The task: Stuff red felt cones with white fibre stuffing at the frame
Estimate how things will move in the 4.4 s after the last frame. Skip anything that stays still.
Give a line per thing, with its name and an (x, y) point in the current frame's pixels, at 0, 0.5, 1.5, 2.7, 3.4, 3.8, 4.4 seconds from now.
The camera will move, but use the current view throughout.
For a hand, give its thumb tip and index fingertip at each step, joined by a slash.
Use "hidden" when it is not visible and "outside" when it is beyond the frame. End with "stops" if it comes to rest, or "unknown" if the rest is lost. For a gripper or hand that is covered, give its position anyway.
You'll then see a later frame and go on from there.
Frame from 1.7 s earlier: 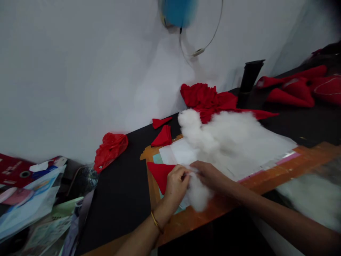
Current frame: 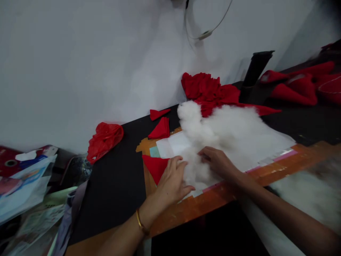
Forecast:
tuft of white fibre stuffing: (197, 169) (195, 171) (196, 166) (197, 165) (188, 168) (188, 171) (190, 160)
left hand: (191, 183)/(191, 167) (182, 173)/(183, 173) (191, 180)/(186, 166) (176, 165)/(180, 167) (173, 182)/(175, 177) (181, 176)/(179, 165) (160, 180)/(162, 168)
right hand: (203, 157)/(197, 157) (203, 170)/(195, 162) (211, 168)/(208, 161) (219, 150)/(210, 146) (207, 130)/(203, 117) (187, 182)/(177, 156) (198, 160)/(194, 157)

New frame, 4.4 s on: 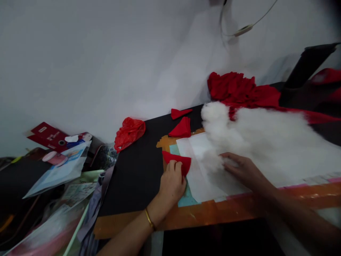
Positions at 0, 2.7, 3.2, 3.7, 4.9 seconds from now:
red felt cone: (177, 162) hidden hidden (187, 175) (188, 177)

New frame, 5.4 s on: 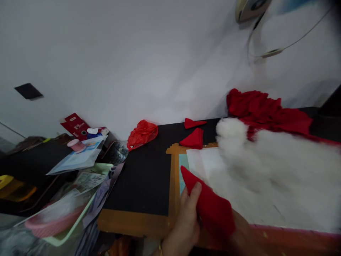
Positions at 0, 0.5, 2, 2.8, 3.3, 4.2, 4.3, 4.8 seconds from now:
red felt cone: (209, 204) (201, 203) (198, 196) (189, 187) (193, 191) (205, 198) (207, 201) (204, 198)
tuft of white fibre stuffing: hidden hidden hidden (199, 196) (205, 199) (221, 216) stops
left hand: (200, 183)/(202, 181) (198, 187)/(198, 183) (210, 196)/(203, 187) (183, 173)/(194, 175) (188, 177)/(199, 180) (206, 207)/(203, 203) (208, 212)/(207, 205) (210, 201)/(208, 198)
right hand: (217, 213)/(205, 207) (206, 220)/(195, 213) (203, 216)/(197, 217) (219, 218)/(207, 205) (217, 204)/(208, 194) (227, 198)/(223, 193) (224, 203)/(219, 186) (224, 208)/(212, 191)

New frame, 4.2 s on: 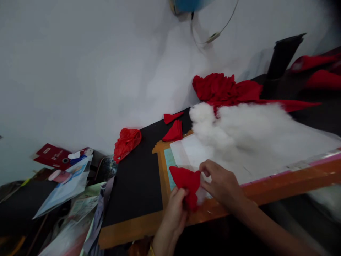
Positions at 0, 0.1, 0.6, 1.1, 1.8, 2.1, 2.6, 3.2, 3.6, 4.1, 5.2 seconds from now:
red felt cone: (186, 183) (188, 185) (187, 183) (190, 185) (178, 181) (180, 180) (182, 181) (177, 177) (178, 178) (177, 183) (196, 182)
tuft of white fibre stuffing: (201, 193) (201, 193) (201, 195) (197, 193) (191, 191) (189, 190) (186, 188) (182, 186) (184, 188) (187, 192) hidden
left hand: (189, 190)/(187, 187) (190, 194)/(190, 188) (190, 184)/(192, 181) (193, 187)/(194, 182) (170, 168)/(174, 168) (174, 169)/(176, 168) (178, 172)/(181, 171) (169, 166)/(179, 168) (171, 168)/(181, 169) (172, 177)/(176, 173) (200, 182)/(192, 170)
right hand: (204, 176)/(200, 173) (202, 181)/(195, 169) (204, 185)/(192, 174) (199, 186)/(192, 180) (204, 191)/(197, 183) (193, 198)/(183, 195) (192, 200)/(183, 198) (192, 196)/(180, 191) (192, 195)/(182, 192) (201, 189)/(197, 185) (208, 186)/(204, 184)

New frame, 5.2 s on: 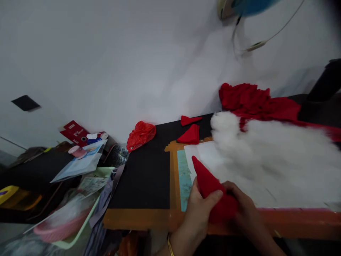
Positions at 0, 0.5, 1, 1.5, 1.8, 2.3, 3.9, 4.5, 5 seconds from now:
red felt cone: (212, 190) (206, 178) (204, 186) (207, 189) (206, 188) (204, 190) (201, 188) (202, 185) (202, 183)
left hand: (220, 191)/(209, 176) (194, 172)/(198, 171) (197, 172)/(201, 175) (201, 179)/(205, 178) (207, 184)/(207, 178) (203, 179)/(194, 170) (208, 187)/(203, 178) unknown
right hand: (224, 198)/(219, 195) (220, 211)/(208, 201) (209, 205)/(204, 186) (208, 207)/(203, 193) (209, 205)/(203, 198) (203, 208)/(197, 195) (201, 208)/(191, 189) (203, 200)/(194, 193) (215, 192)/(207, 177)

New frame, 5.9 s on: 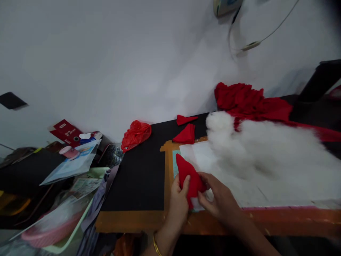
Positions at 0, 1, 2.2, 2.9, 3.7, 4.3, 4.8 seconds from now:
red felt cone: (190, 181) (202, 191) (190, 166) (197, 168) (198, 176) stops
tuft of white fibre stuffing: (196, 203) (203, 215) (198, 172) (196, 177) (202, 190) stops
left hand: (191, 175)/(189, 172) (199, 188)/(200, 178) (186, 165)/(190, 164) (193, 174)/(187, 165) (192, 194)/(192, 189) (204, 180)/(202, 163) (182, 173)/(182, 162)
right hand: (201, 191)/(196, 176) (199, 172)/(198, 175) (210, 173)/(204, 158) (206, 176)/(202, 169) (215, 186)/(210, 184) (211, 185)/(203, 177) (219, 169)/(217, 167)

